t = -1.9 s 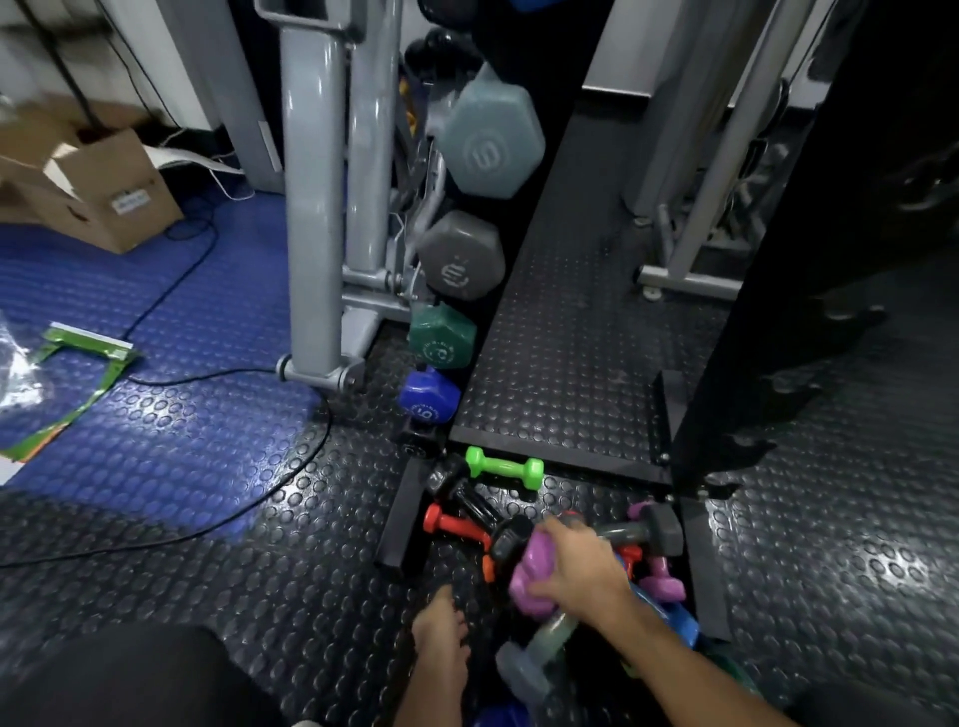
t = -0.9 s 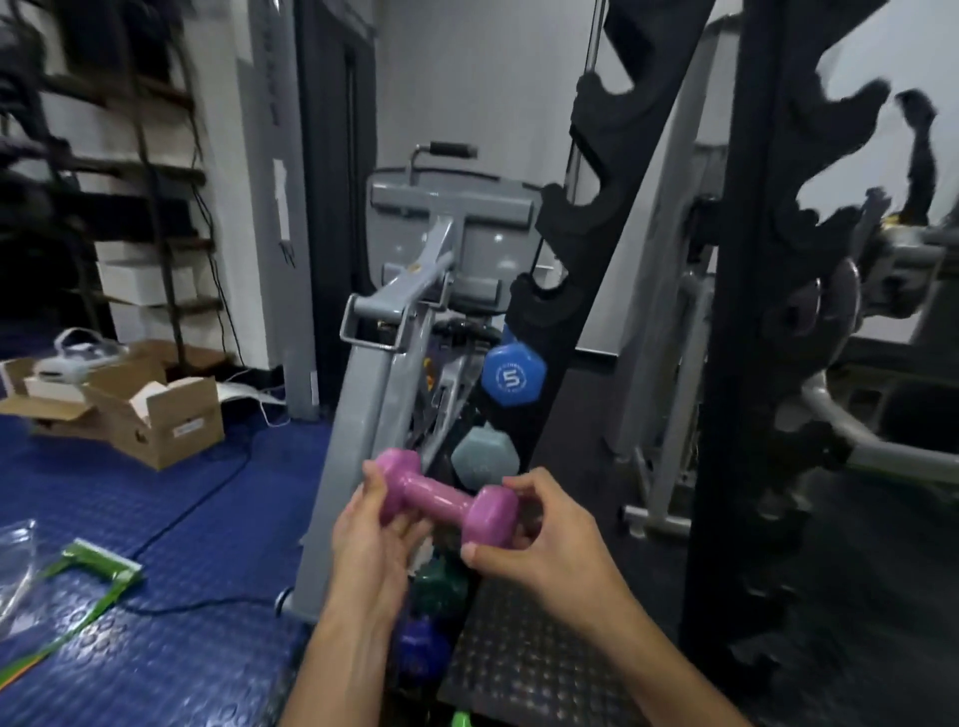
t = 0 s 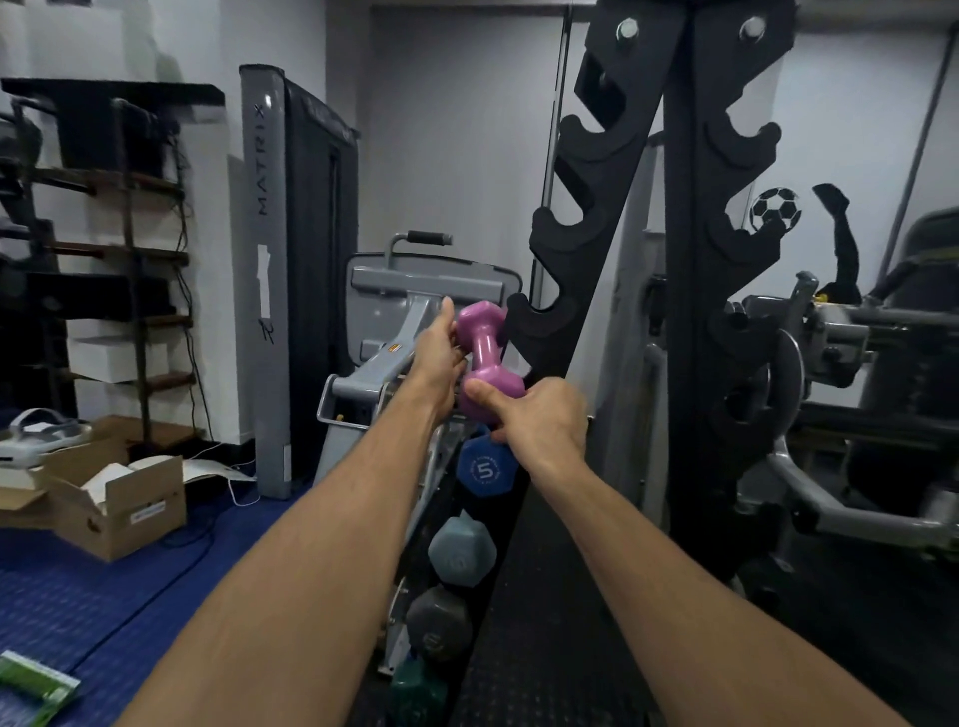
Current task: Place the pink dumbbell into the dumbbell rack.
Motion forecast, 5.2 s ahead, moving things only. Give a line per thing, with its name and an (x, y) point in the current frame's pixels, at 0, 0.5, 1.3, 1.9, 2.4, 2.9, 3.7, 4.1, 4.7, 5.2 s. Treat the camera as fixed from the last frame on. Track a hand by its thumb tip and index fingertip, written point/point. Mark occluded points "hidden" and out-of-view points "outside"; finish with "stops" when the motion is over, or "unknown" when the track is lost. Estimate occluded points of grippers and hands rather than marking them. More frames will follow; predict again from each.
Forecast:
pink dumbbell: (485, 360) (476, 370) (503, 372) stops
left hand: (452, 301)/(483, 330) (441, 305)/(482, 349) (465, 311)/(510, 359) (487, 337)/(509, 363) (453, 662)/(440, 633) outside outside outside outside outside
right hand: (466, 377)/(498, 406) (467, 364)/(492, 405) (522, 362)/(533, 389) (515, 395)/(533, 394) (551, 643)/(572, 596) outside outside outside outside outside

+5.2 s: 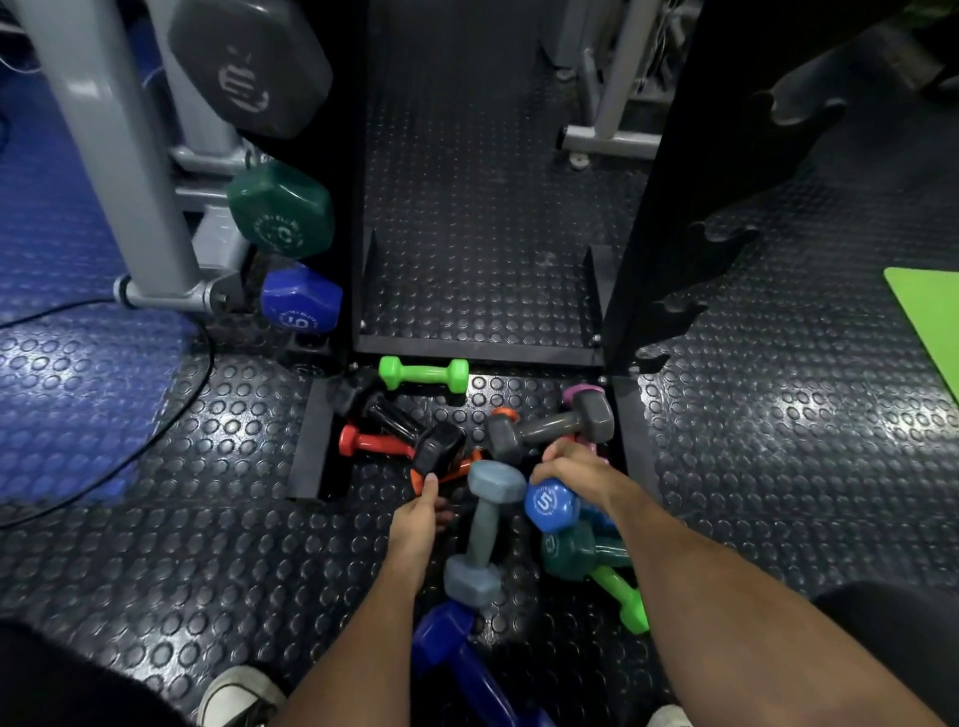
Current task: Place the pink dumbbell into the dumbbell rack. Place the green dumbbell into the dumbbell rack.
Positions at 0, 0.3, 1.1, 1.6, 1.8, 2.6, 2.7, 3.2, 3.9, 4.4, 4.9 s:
bright green dumbbell: (423, 373) (423, 373) (423, 373) (421, 375) (422, 377) (414, 364) (403, 358) (114, 98) hidden hidden hidden
left hand: (430, 478)/(450, 505) (404, 489)/(425, 511) (377, 468)/(393, 473) (377, 383)/(385, 380) (376, 387)/(382, 382) (387, 367)/(411, 380) (372, 361)/(404, 377) (17, 131)/(178, 185) unknown
right hand: (532, 483)/(542, 474) (535, 482)/(535, 487) (467, 380)/(473, 379) (448, 399)/(455, 368) (442, 404)/(455, 373) (421, 366)/(468, 356) (411, 368)/(458, 349) (192, 185)/(196, 37) unknown

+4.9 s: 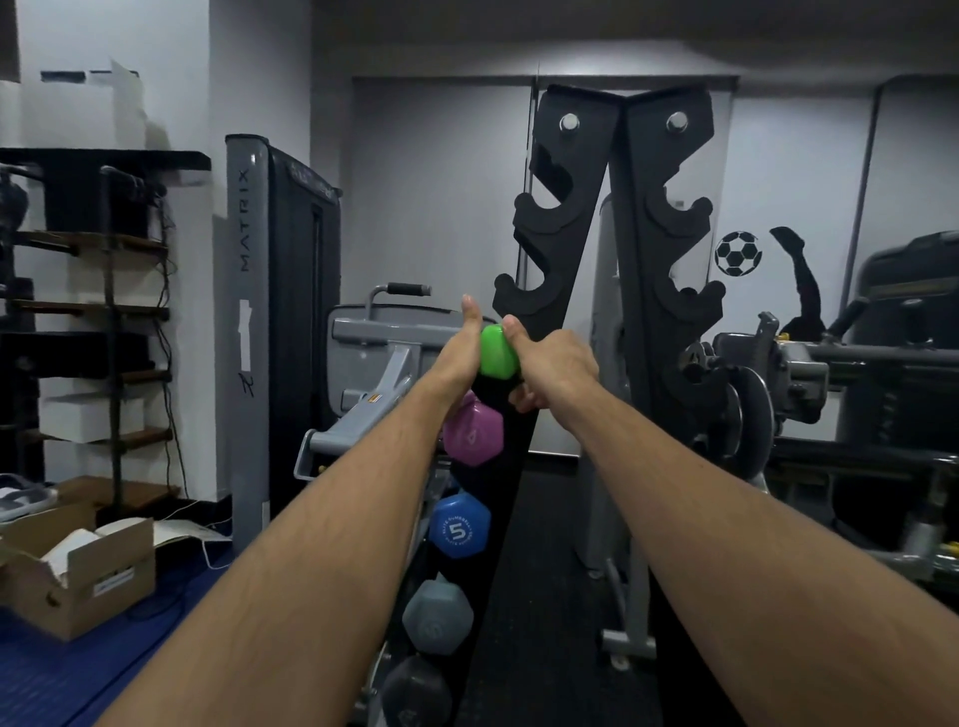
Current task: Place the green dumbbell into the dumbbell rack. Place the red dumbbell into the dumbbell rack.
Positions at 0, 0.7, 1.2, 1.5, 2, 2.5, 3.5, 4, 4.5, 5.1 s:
red dumbbell: outside outside outside outside outside outside outside outside (389, 435) (498, 251)
left hand: (470, 298)/(512, 346) (450, 387)/(479, 386) (487, 680)/(491, 649) outside outside outside outside outside (385, 429)/(379, 432) (477, 225)/(499, 258)
right hand: (511, 313)/(523, 372) (526, 416)/(546, 411) (551, 682)/(566, 640) outside outside outside outside outside (417, 480)/(451, 443) (486, 259)/(527, 260)

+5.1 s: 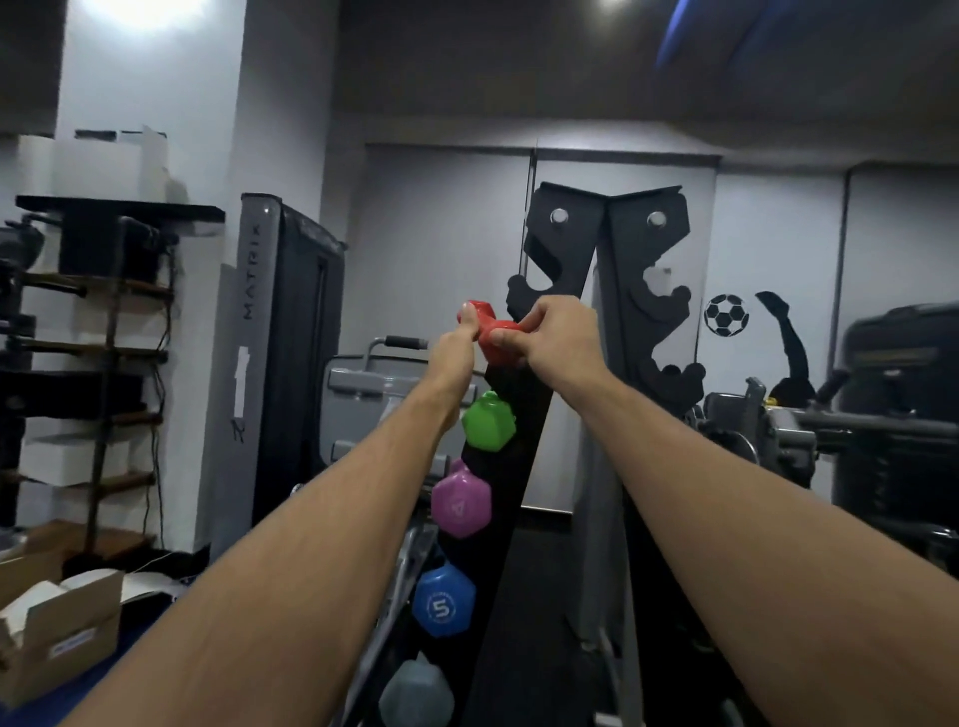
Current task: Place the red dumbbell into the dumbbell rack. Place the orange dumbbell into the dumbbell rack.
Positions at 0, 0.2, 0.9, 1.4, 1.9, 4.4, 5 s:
red dumbbell: (491, 331) (508, 342) (517, 345) stops
orange dumbbell: outside outside outside outside outside (404, 585) (492, 271)
left hand: (473, 306)/(494, 333) (487, 303)/(515, 335) (493, 308)/(526, 353) (471, 493)/(470, 463) outside (437, 565)/(448, 550) (503, 258)/(497, 267)
right hand: (481, 337)/(519, 339) (499, 322)/(525, 347) (519, 336)/(543, 339) (547, 513)/(550, 494) outside (527, 485)/(547, 462) (527, 375)/(566, 348)

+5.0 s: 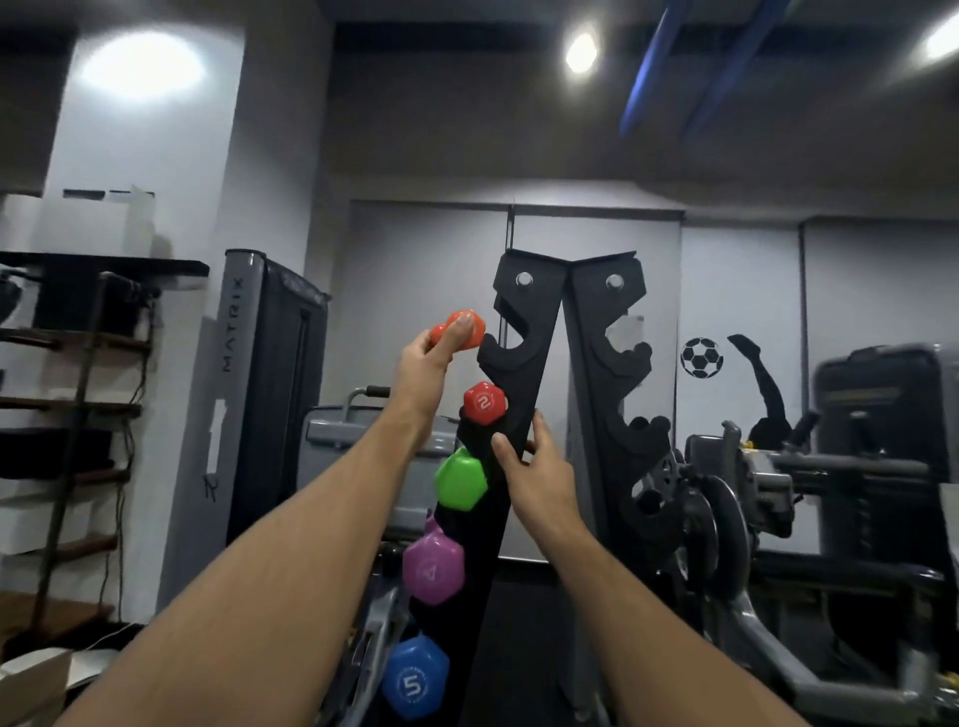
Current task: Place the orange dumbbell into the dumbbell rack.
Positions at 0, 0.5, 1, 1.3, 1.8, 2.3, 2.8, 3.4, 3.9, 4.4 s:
orange dumbbell: (458, 331) (490, 318) (508, 329) stops
left hand: (468, 320)/(465, 326) (497, 303)/(491, 316) (518, 320)/(520, 335) (517, 326)/(519, 346) (509, 315)/(509, 341) (481, 373)/(454, 356) outside outside outside outside
right hand: (495, 432)/(534, 402) (501, 432)/(530, 389) (502, 432)/(527, 393) (502, 432)/(525, 392) (500, 430)/(528, 390) (527, 502)/(548, 466) outside outside outside outside

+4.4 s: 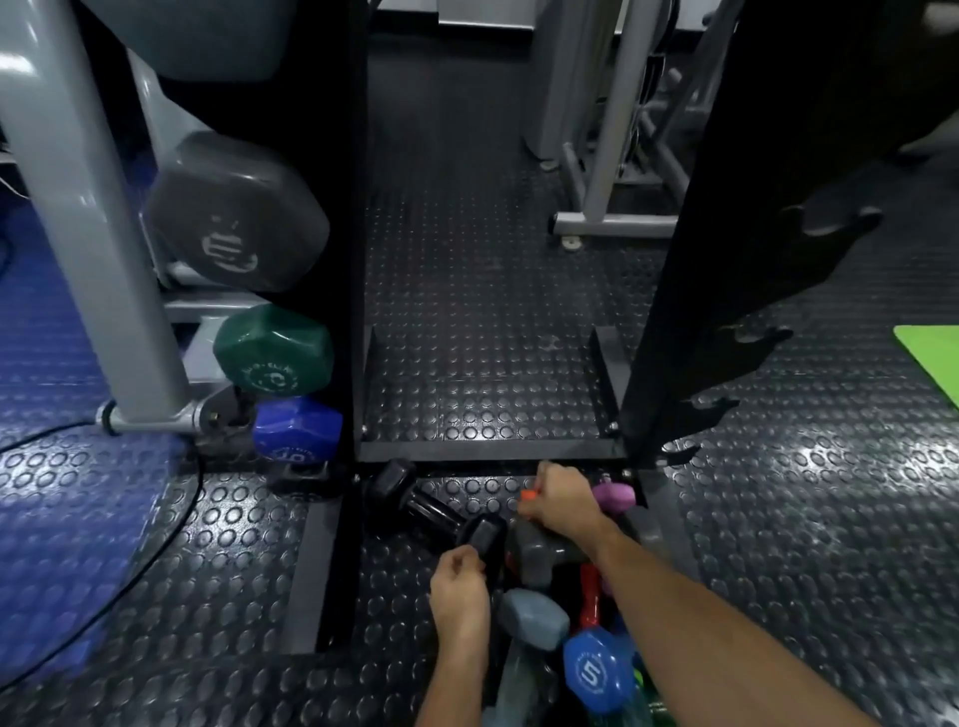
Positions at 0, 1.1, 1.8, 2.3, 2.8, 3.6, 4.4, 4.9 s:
orange dumbbell: (529, 498) (761, 481) hidden hidden hidden hidden hidden hidden
left hand: (469, 556)/(480, 553) (616, 429)/(535, 393) unknown
right hand: (518, 506)/(538, 496) (595, 430)/(586, 384) unknown

